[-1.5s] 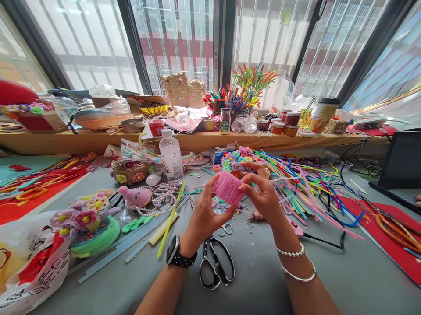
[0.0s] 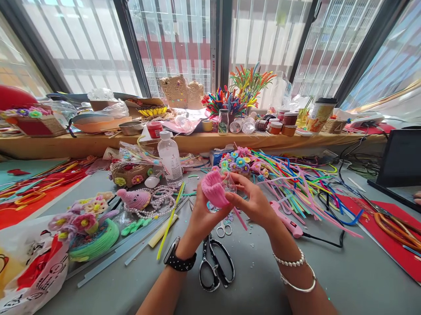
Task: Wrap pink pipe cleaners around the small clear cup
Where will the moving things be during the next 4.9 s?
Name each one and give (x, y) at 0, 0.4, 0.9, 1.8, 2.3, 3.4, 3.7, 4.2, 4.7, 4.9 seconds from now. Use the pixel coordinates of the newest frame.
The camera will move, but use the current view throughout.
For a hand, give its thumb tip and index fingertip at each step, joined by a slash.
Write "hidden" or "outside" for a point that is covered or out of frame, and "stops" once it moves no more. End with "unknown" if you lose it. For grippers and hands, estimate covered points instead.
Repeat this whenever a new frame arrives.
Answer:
small clear cup wrapped in pink pipe cleaners: (217, 187) (220, 194) (225, 199) (227, 191) (228, 188) (210, 180) (220, 182) (233, 192) stops
pink hot glue gun: (286, 220) (286, 220) (286, 220) (286, 220) (286, 220) (267, 196) (281, 179) (272, 180) stops
pink pipe cleaner: (239, 218) (244, 219) (247, 203) (252, 177) (242, 159) (206, 155) (227, 153) (251, 166) stops
left hand: (232, 203)/(218, 179) (225, 197)/(220, 182) (230, 199)/(224, 192) (224, 193)/(220, 181) (222, 189)/(222, 180) (203, 181)/(205, 176) (216, 185)/(212, 178) (231, 193)/(224, 183) stops
right hand: (224, 196)/(222, 175) (226, 198)/(226, 180) (235, 203)/(231, 176) (248, 176)/(244, 177) (257, 176)/(251, 166) (271, 207)/(273, 202) (277, 189)/(284, 184) (270, 190)/(279, 184) stops

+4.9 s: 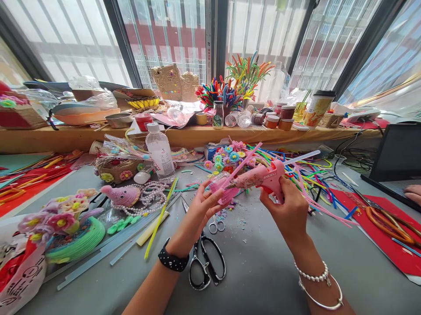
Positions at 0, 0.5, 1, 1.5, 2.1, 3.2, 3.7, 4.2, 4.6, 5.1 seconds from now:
pink hot glue gun: (265, 176) (266, 175) (269, 174) (269, 174) (271, 174) (275, 172) stops
right hand: (265, 187)/(271, 179) (266, 186)/(272, 178) (268, 186)/(274, 179) (268, 186)/(275, 180) (270, 185)/(276, 183) (275, 184)/(281, 177) (274, 184)/(278, 178) (274, 184)/(278, 180) (275, 184)/(278, 178) (274, 184)/(281, 176)

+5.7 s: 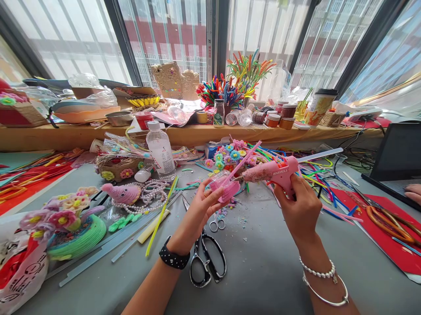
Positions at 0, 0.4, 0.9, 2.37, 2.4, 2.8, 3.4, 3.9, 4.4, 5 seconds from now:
small clear cup wrapped in pink pipe cleaners: (225, 186) (225, 186) (224, 186) (225, 186) (225, 186) (225, 186) (221, 181) (226, 185) (237, 196) (234, 195)
pink hot glue gun: (277, 171) (278, 171) (278, 171) (278, 171) (278, 171) (279, 171) (262, 183) (260, 206) stops
pink pipe cleaner: (245, 159) (244, 159) (244, 159) (245, 160) (245, 160) (245, 160) (237, 150) (245, 157) (270, 180) (266, 184)
left hand: (223, 187)/(216, 177) (222, 187)/(215, 178) (223, 187)/(215, 177) (225, 188)/(216, 177) (225, 188)/(216, 177) (224, 188)/(216, 177) (216, 183)/(213, 170) (220, 186)/(217, 173) (235, 198)/(230, 185) (230, 195)/(228, 183)
right hand: (278, 183)/(282, 176) (280, 183)/(283, 177) (280, 182)/(284, 175) (274, 183)/(283, 175) (274, 183)/(283, 174) (277, 182)/(284, 174) (264, 194)/(269, 196) (260, 198)/(264, 195) (270, 185)/(264, 178) (264, 186)/(261, 185)

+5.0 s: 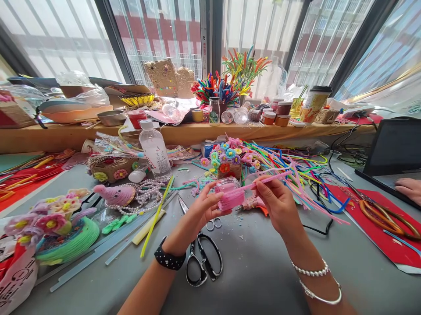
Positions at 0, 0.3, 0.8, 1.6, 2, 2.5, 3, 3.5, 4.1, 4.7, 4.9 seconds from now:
right hand: (258, 184)/(256, 183) (257, 184)/(255, 184) (256, 184)/(255, 185) (256, 185)/(256, 185) (256, 184)/(255, 185) (256, 184)/(256, 185) (249, 188)/(249, 189) (244, 192)/(245, 193) (242, 192)/(244, 194) stops

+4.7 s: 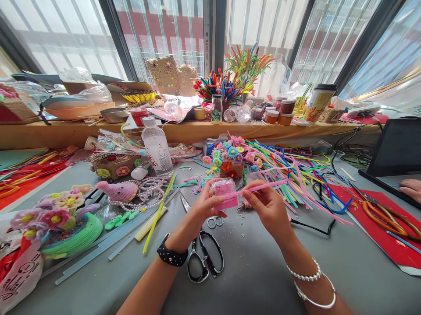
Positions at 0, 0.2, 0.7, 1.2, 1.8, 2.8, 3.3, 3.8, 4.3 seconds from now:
small clear cup wrapped in pink pipe cleaners: (224, 192) (224, 192) (223, 193) (221, 191) (200, 178) (183, 177) (177, 177) (185, 180) (189, 181)
large black-handled scissors: (203, 250) (203, 250) (203, 250) (203, 250) (204, 247) (232, 208) (236, 204) (226, 210) (227, 212)
pink pipe cleaner: (259, 187) (259, 187) (259, 187) (252, 182) (217, 151) (200, 148) (192, 147) (207, 151) (222, 160)
left hand: (226, 196)/(223, 180) (225, 196)/(222, 180) (225, 196)/(222, 181) (221, 192)/(219, 178) (195, 179)/(196, 170) (180, 174)/(179, 167) (176, 172)/(175, 168) (185, 175)/(184, 168) (196, 178)/(194, 169)
right hand: (243, 192)/(244, 193) (243, 192)/(243, 194) (243, 192)/(243, 194) (245, 187)/(243, 191) (209, 256)/(212, 246) (234, 219)/(237, 219) (235, 225)/(234, 210) (228, 237)/(231, 220) (227, 235)/(231, 218)

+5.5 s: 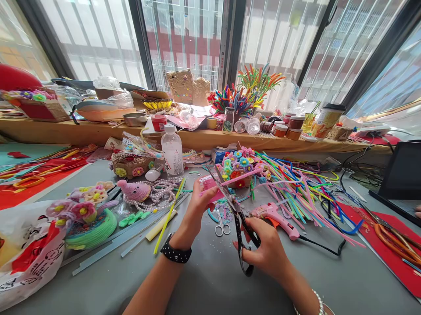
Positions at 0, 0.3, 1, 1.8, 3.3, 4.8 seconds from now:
small clear cup wrapped in pink pipe cleaners: (211, 188) (211, 188) (211, 188) (212, 189) (213, 190) (221, 187)
large black-handled scissors: (239, 219) (239, 219) (239, 219) (239, 219) (239, 218) (231, 228)
left hand: (219, 187)/(214, 179) (218, 187)/(213, 180) (218, 187)/(212, 180) (219, 188)/(211, 180) (222, 190)/(215, 184) (222, 193)/(223, 184)
right hand: (238, 242)/(245, 238) (238, 242)/(246, 240) (233, 245)/(242, 234) (233, 244)/(243, 233) (233, 243)/(242, 232) (226, 240)/(228, 239)

